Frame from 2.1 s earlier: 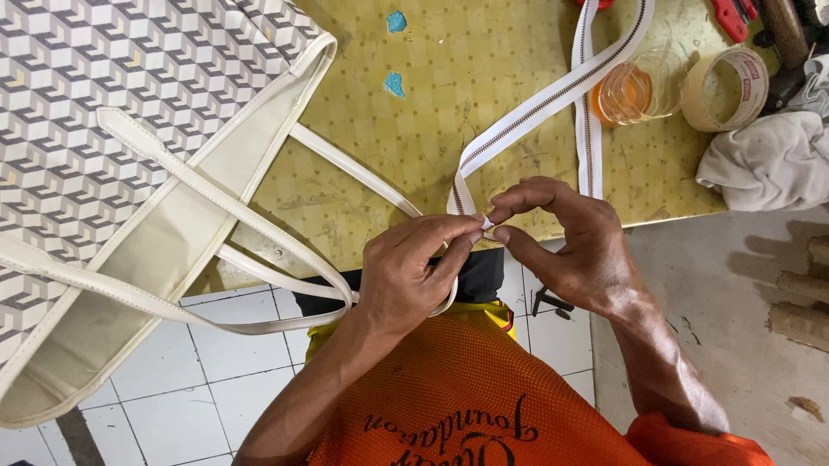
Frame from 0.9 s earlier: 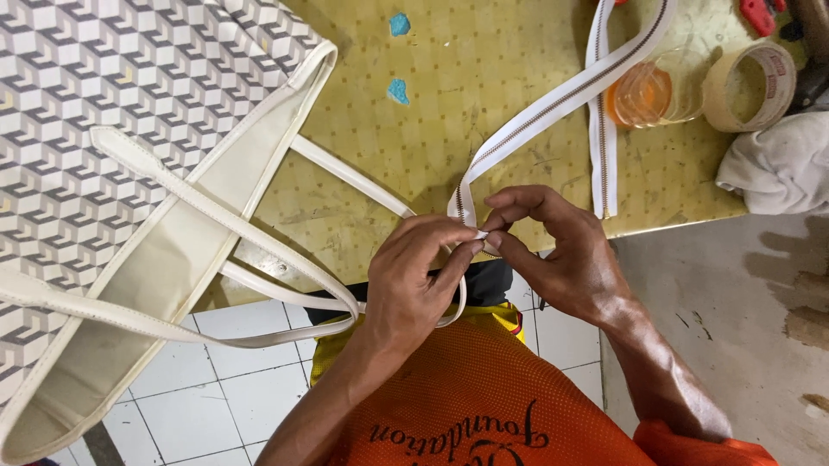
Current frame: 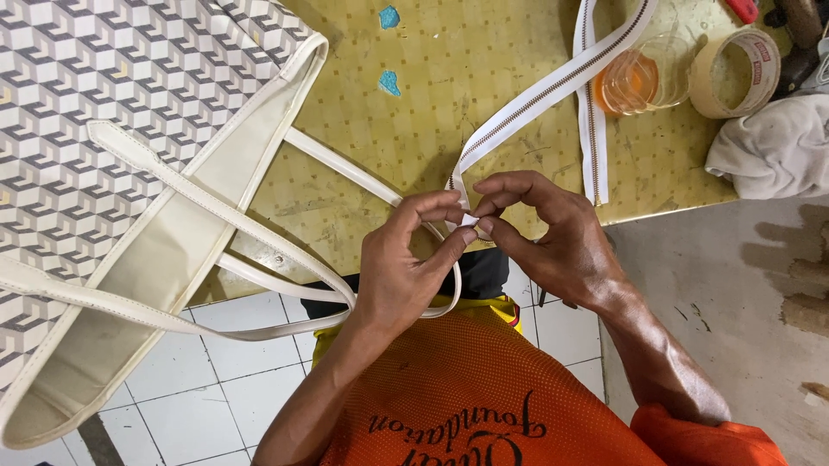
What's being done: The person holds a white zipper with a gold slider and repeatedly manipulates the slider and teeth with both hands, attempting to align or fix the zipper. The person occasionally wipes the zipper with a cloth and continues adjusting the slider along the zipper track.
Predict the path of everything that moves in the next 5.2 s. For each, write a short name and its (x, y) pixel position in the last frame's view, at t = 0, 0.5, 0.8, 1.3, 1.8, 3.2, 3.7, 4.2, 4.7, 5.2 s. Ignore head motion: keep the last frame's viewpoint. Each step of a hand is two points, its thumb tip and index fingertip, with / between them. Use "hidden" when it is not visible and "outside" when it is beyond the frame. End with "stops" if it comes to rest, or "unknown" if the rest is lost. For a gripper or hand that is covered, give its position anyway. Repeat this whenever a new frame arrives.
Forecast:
white zipper with gold slider: (560, 83) (563, 85) (567, 84) (568, 83) (568, 84) (568, 85) (573, 82) (580, 85) stops
left hand: (472, 232)/(458, 198) (464, 221)/(449, 203) (453, 202)/(439, 191) (456, 200)/(439, 191) (461, 200)/(442, 194) (479, 222)/(464, 200) (476, 217)/(462, 187) (475, 233)/(461, 195) (459, 226)/(452, 203) (460, 236)/(457, 222)
right hand: (489, 223)/(479, 190) (535, 182)/(529, 152) (507, 225)/(505, 199) (501, 208)/(501, 195) (504, 210)/(499, 209) (493, 213)/(488, 211) (521, 221)/(559, 191) (502, 249)/(508, 178) (486, 230)/(507, 189) (476, 232)/(482, 221)

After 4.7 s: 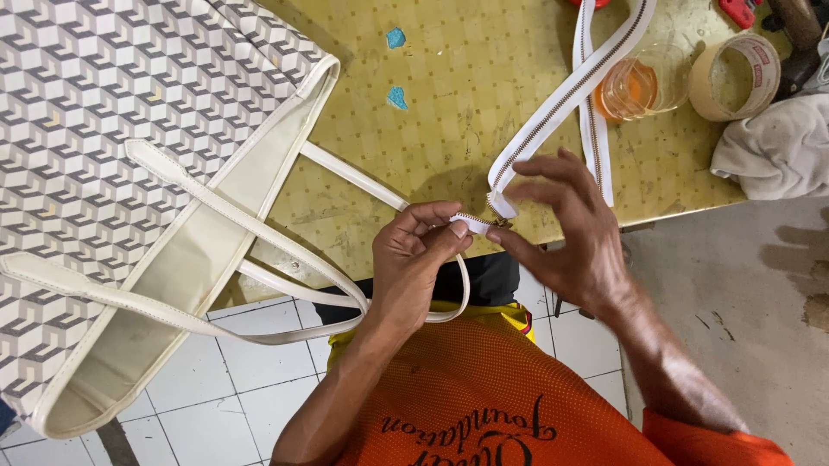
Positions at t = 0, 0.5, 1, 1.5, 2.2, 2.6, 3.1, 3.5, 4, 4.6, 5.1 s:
left hand: (463, 228)/(456, 207) (464, 238)/(462, 225) (459, 236)/(463, 222) (473, 233)/(473, 223) (475, 238)/(483, 230) (475, 239)/(483, 229) (481, 238)/(491, 227) (481, 237)/(491, 228) (466, 228)/(476, 218) (451, 221)/(469, 211) (465, 230)/(474, 222)
right hand: (488, 232)/(507, 191) (478, 233)/(484, 222) (480, 228)/(479, 224) (489, 225)/(487, 226) (491, 235)/(497, 230) (489, 236)/(494, 230) (496, 233)/(498, 232) (493, 240)/(500, 232) (514, 245)/(526, 226) (504, 223)/(502, 220) (485, 231)/(486, 227)

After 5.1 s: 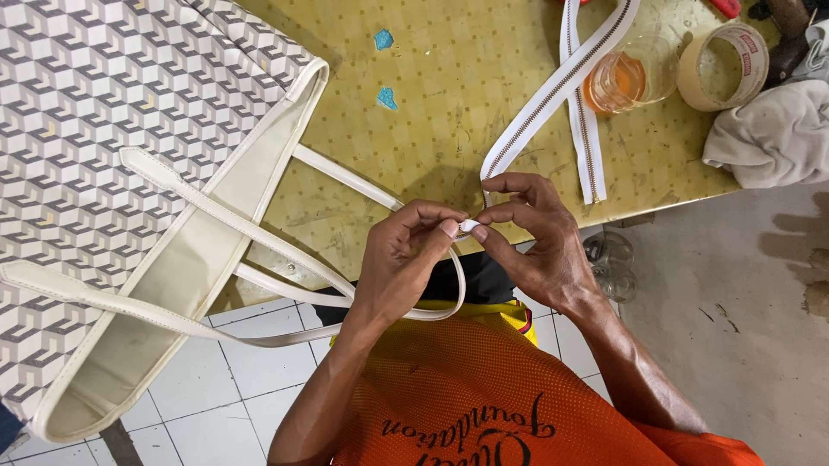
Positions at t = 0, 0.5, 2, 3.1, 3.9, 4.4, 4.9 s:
left hand: (456, 227)/(465, 219) (452, 221)/(464, 212) (446, 248)/(438, 231) (460, 246)/(458, 233) (449, 222)/(453, 214) (476, 225)/(478, 215) (506, 227)/(511, 209)
right hand: (477, 228)/(478, 223) (477, 225)/(474, 222) (451, 234)/(452, 232) (462, 233)/(467, 220) (498, 232)/(508, 217) (482, 231)/(489, 222) (514, 232)/(518, 226)

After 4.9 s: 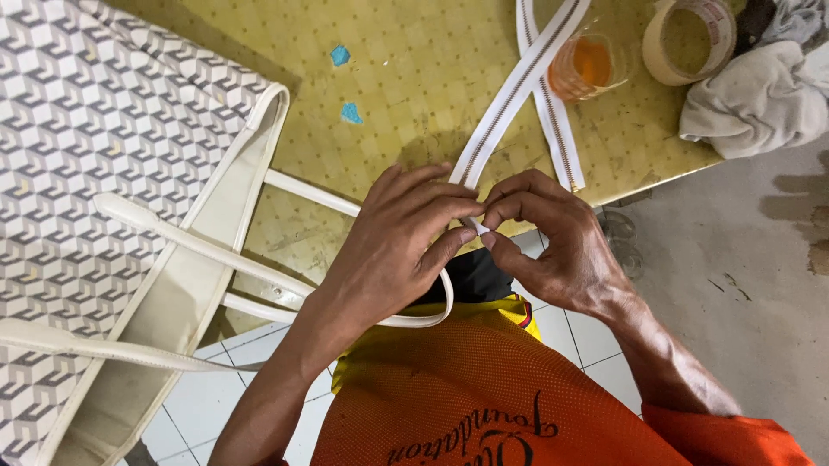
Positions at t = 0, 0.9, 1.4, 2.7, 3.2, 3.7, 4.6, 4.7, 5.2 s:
left hand: (472, 233)/(478, 213) (458, 216)/(463, 204) (457, 213)/(463, 202) (463, 222)/(465, 210) (468, 220)/(470, 209) (473, 224)/(475, 211) (479, 225)/(472, 203) (481, 224)/(474, 202) (476, 221)/(465, 197)
right hand: (484, 236)/(487, 229) (479, 204)/(479, 202) (472, 206)/(471, 194) (474, 220)/(474, 210) (481, 216)/(482, 210) (484, 209)/(492, 209) (493, 210)/(503, 208) stops

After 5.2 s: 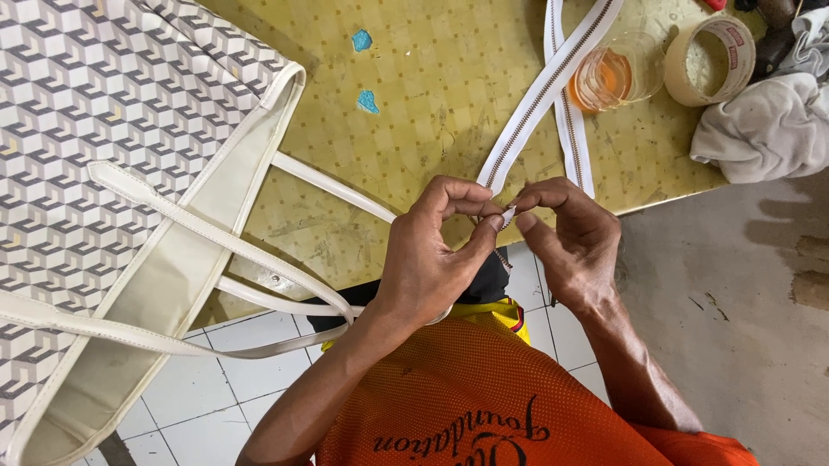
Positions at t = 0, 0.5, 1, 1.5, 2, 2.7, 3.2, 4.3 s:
white zipper with gold slider: (553, 79) (580, 66) (622, 45) (617, 63) (591, 66) (583, 64) (576, 67) (574, 68)
left hand: (497, 225)/(489, 200) (499, 222)/(487, 203) (497, 223)/(486, 202) (496, 208)/(481, 189) (466, 194)/(455, 163) (477, 201)/(456, 171) (479, 206)/(461, 181) (493, 213)/(492, 204)
right hand: (517, 212)/(518, 211) (508, 210)/(509, 211) (510, 211)/(511, 214) (517, 202)/(519, 209) (512, 189)/(502, 176) (496, 200)/(490, 191) (509, 197)/(493, 200) (505, 198)/(497, 204)

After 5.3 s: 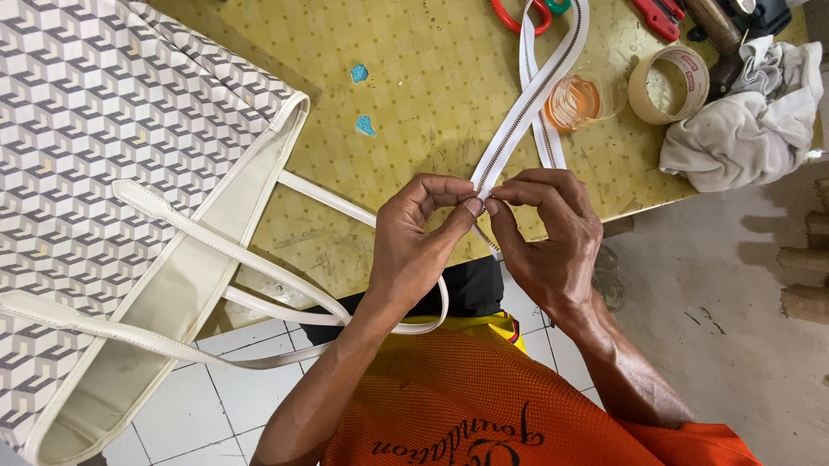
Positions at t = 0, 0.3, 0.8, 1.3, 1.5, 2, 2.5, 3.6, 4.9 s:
left hand: (477, 207)/(471, 187) (478, 208)/(461, 185) (483, 210)/(465, 183) (491, 202)/(463, 172) (492, 204)/(460, 175) (493, 204)/(453, 174) (496, 201)/(456, 168) (487, 196)/(450, 166) (487, 210)/(469, 166)
right hand: (494, 196)/(494, 189) (495, 197)/(493, 186) (496, 201)/(497, 188) (496, 196)/(502, 186) (494, 195)/(500, 187) (503, 192)/(498, 189) (506, 196)/(503, 188) (522, 180)/(515, 173) (499, 204)/(495, 197)

